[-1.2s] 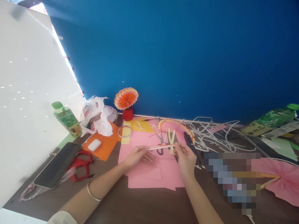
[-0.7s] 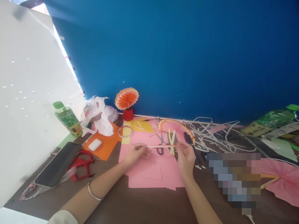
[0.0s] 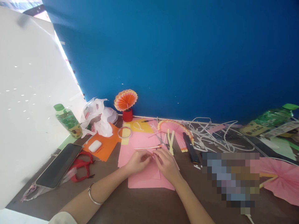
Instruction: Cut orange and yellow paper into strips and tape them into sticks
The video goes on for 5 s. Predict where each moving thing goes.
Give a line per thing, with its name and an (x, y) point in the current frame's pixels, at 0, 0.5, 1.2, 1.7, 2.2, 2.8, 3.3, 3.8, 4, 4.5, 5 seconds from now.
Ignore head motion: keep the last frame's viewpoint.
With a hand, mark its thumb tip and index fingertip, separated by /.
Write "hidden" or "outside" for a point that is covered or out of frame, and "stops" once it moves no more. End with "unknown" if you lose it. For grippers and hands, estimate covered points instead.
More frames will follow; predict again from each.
yellow paper strip: (171, 141) (171, 141) (171, 141) (171, 141) (171, 141) (171, 141) (166, 144) (159, 147) (165, 147) (165, 146) (150, 152)
yellow paper strip: (169, 138) (169, 138) (169, 138) (169, 138) (169, 138) (173, 136) (144, 131) stops
orange strip with white tape backing: (152, 154) (151, 136) (151, 126) hidden hidden hidden hidden hidden hidden hidden hidden
orange strip with white tape backing: (146, 148) (146, 148) (146, 148) (154, 149) (146, 125) (142, 132) hidden hidden hidden hidden hidden
left hand: (151, 157)/(155, 158) (144, 139)/(145, 137) (147, 134)/(147, 133) (157, 150)/(153, 149) (143, 128)/(146, 128) (173, 144)/(171, 143) (144, 128)/(142, 128) (157, 152)/(155, 149) (157, 153)/(157, 154) (150, 151)/(150, 155) (148, 154)/(151, 155)
right hand: (156, 155)/(152, 154) (160, 153)/(157, 156) (152, 170)/(151, 171) (151, 169)/(152, 171) (150, 166)/(150, 168) (150, 164)/(147, 165) (171, 148)/(165, 145) (162, 147)/(162, 142) (169, 145)/(172, 144) (171, 143)/(175, 143) (153, 156)/(150, 153)

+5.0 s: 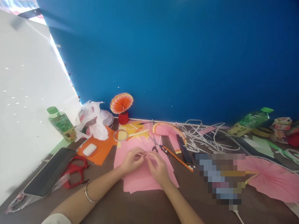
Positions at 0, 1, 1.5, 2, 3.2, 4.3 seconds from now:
yellow paper strip: (145, 155) (147, 156) (147, 156) (146, 157) (134, 149) (157, 186)
pink paper sheet: (143, 169) (143, 169) (143, 169) (143, 169) (143, 169) (138, 164)
left hand: (144, 156)/(146, 157) (145, 157)/(148, 159) (144, 157)/(148, 159) (145, 157)/(145, 160) (130, 148)/(131, 146) (131, 150)/(136, 147)
right hand: (148, 159)/(145, 156) (150, 157)/(146, 156) (150, 157)/(146, 156) (154, 154)/(151, 155) (196, 150)/(196, 145) (145, 159)/(145, 158)

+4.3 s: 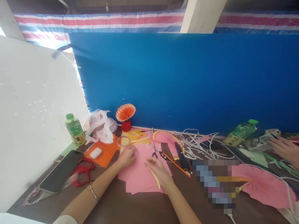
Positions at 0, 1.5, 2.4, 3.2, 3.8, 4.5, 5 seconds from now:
yellow paper strip: (155, 177) (169, 180) (141, 147) (140, 146) (141, 147) (142, 149) (139, 143)
pink paper sheet: (140, 166) (143, 159) (143, 175) (145, 175) (146, 177) (149, 180) (146, 167)
left hand: (133, 154)/(137, 152) (139, 148)/(139, 151) (139, 148)/(141, 150) (140, 148)/(143, 149) (140, 149)/(143, 149) (138, 148)/(133, 154) (131, 143)/(128, 152)
right hand: (146, 162)/(145, 162) (162, 158)/(163, 159) (140, 147)/(141, 150) (140, 146)/(143, 150) (140, 146)/(142, 150) (141, 151)/(142, 151) (148, 143)/(149, 141)

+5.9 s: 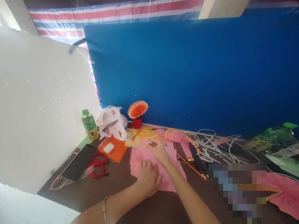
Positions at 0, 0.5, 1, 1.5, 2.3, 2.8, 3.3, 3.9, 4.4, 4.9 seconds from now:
yellow paper strip: (151, 144) (153, 151) (150, 155) (149, 156) (149, 157) (148, 156) (147, 157) stops
pink paper sheet: (156, 156) (169, 155) (164, 152) stops
left hand: (161, 174)/(157, 164) (173, 186)/(168, 168) (161, 197)/(161, 174) (160, 203)/(154, 184) (159, 200)/(151, 185) (160, 199)/(151, 186) (160, 198)/(151, 185) (160, 197)/(151, 184) stops
right hand: (148, 145)/(148, 143) (150, 149)/(150, 148) (148, 153)/(149, 147) (149, 154)/(150, 148) (147, 154)/(148, 147) (146, 154)/(146, 147) (146, 153)/(144, 149) (145, 153)/(145, 147) (144, 150)/(143, 147) (145, 151)/(144, 152)

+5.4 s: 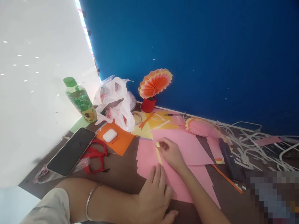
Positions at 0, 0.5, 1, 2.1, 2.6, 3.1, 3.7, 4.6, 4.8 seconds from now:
yellow paper strip: (158, 154) (158, 154) (157, 151) (156, 147) stops
left hand: (177, 214)/(164, 188) (177, 213)/(165, 186) (176, 213)/(165, 187) (173, 196)/(169, 170) (169, 176)/(161, 155) (168, 176)/(161, 156) unknown
right hand: (158, 145)/(158, 146) (154, 137)/(155, 128) (155, 133)/(156, 135) (156, 135)/(154, 136) (155, 137)/(155, 137) stops

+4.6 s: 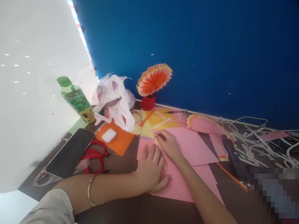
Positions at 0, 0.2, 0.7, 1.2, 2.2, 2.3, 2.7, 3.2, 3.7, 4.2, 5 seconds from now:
yellow paper strip: (158, 147) (158, 147) (158, 147) (158, 146) (159, 154) (159, 154) (159, 154) (155, 154) (157, 171) (166, 176) (183, 186)
yellow paper strip: (161, 123) (161, 123) (161, 123) (161, 123) (161, 123) (161, 123) (161, 123) (161, 123) (161, 123) (155, 124) (195, 155)
pink paper sheet: (187, 147) (187, 147) (187, 147) (187, 147) (187, 147) (187, 147) (187, 147) (184, 155) (172, 158) (172, 155) (181, 147)
left hand: (170, 176)/(163, 156) (170, 176)/(162, 156) (170, 176)/(163, 155) (170, 178)/(162, 154) (168, 175)/(162, 155) (166, 172)/(161, 156) (147, 141)/(150, 138) (149, 133)/(147, 134) (141, 136)/(141, 135) (152, 126)/(150, 127) (191, 167)/(188, 168)
right hand: (157, 135)/(155, 137) (157, 135)/(155, 137) (157, 135)/(155, 138) (156, 135)/(155, 137) (157, 124)/(160, 130) (166, 126)/(165, 129) (200, 159)/(196, 155) (218, 161)/(214, 156) (191, 161)/(189, 150) (189, 165)/(181, 154) (193, 165)/(186, 158)

